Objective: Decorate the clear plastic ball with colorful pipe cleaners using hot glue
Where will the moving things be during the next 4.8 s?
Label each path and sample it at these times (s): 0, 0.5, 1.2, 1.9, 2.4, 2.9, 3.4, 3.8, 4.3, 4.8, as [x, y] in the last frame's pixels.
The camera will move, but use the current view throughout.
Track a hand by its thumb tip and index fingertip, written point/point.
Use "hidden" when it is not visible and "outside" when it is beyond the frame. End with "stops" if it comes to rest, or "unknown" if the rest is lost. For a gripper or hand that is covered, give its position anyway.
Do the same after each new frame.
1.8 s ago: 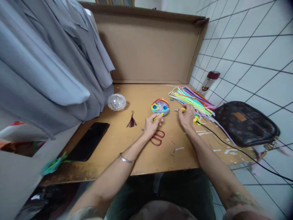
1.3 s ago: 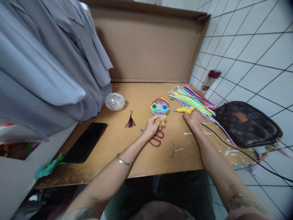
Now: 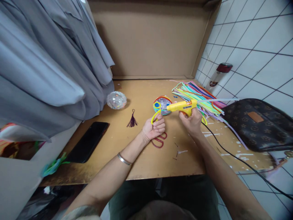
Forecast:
yellow hot glue gun: [185, 107] [184, 107] [184, 107] [185, 107] [185, 107] [184, 107] [186, 106] [191, 106] [176, 114] [175, 115]
left hand: [160, 114]/[157, 120] [159, 114]/[157, 120] [160, 114]/[157, 120] [159, 114]/[157, 120] [158, 114]/[158, 119] [160, 114]/[159, 120] [160, 114]/[159, 120] [160, 113]/[159, 120] [160, 112]/[158, 115] [160, 110]/[160, 114]
right hand: [181, 112]/[183, 110] [181, 112]/[182, 110] [181, 112]/[183, 110] [182, 112]/[183, 110] [183, 112]/[184, 110] [183, 112]/[184, 110] [183, 112]/[185, 108] [186, 111]/[188, 111] [175, 118]/[177, 118] [175, 118]/[176, 115]

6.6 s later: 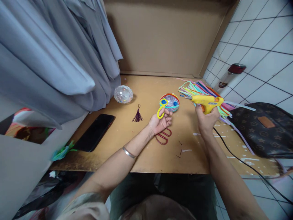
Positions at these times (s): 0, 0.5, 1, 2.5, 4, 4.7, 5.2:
yellow hot glue gun: [208, 101] [190, 111] [209, 106] [206, 114] stops
yellow pipe cleaner loop: [161, 112] [160, 112] [161, 112] [178, 110] [174, 104] stops
left hand: [167, 107]/[167, 113] [166, 107]/[166, 113] [167, 107]/[167, 112] [180, 110]/[183, 109] [174, 109]/[172, 96] [171, 106]/[172, 98] [172, 106]/[171, 102]
right hand: [197, 106]/[202, 108] [183, 115]/[190, 116] [202, 108]/[209, 108] [181, 112]/[179, 106] [178, 106]/[173, 107] [177, 106]/[174, 108] [181, 105]/[178, 105]

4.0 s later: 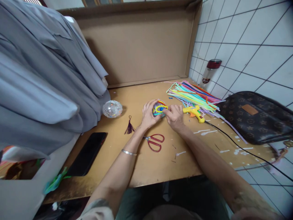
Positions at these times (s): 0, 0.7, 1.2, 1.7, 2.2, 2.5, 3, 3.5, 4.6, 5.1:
left hand: [163, 114]/[158, 101] [159, 111]/[159, 103] [159, 111]/[159, 107] [160, 112]/[160, 108] [160, 113]/[159, 108] [162, 113]/[159, 108] [161, 113]/[162, 108] [161, 112]/[161, 108] [162, 113]/[161, 109] [160, 110]/[159, 106]
right hand: [166, 110]/[162, 112] [165, 110]/[162, 112] [168, 108]/[166, 109] [166, 109]/[163, 109] [166, 109]/[162, 108] [165, 109]/[162, 107] [165, 110]/[162, 109] [164, 109]/[165, 105] [165, 111]/[166, 107] [165, 111]/[167, 107]

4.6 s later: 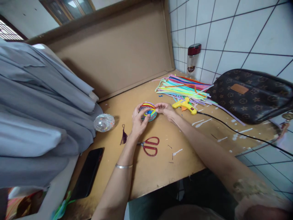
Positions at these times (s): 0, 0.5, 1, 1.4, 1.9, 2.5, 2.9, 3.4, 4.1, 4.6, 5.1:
left hand: [150, 115]/[150, 110] [146, 113]/[147, 108] [147, 112]/[145, 111] [147, 113]/[146, 114] [147, 112]/[146, 113] [146, 112]/[146, 114] [146, 112]/[143, 110] [146, 113]/[143, 105] [147, 113]/[143, 106] stops

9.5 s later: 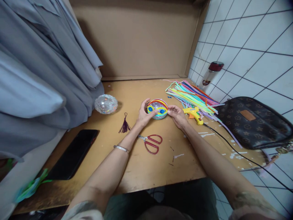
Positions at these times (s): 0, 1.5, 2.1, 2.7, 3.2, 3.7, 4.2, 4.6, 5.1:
left hand: [158, 111]/[150, 100] [158, 111]/[150, 100] [155, 108]/[151, 100] [157, 110]/[151, 100] [156, 109]/[150, 100] [156, 109]/[150, 100] [157, 110]/[150, 100] [158, 111]/[151, 100] [163, 117]/[154, 100]

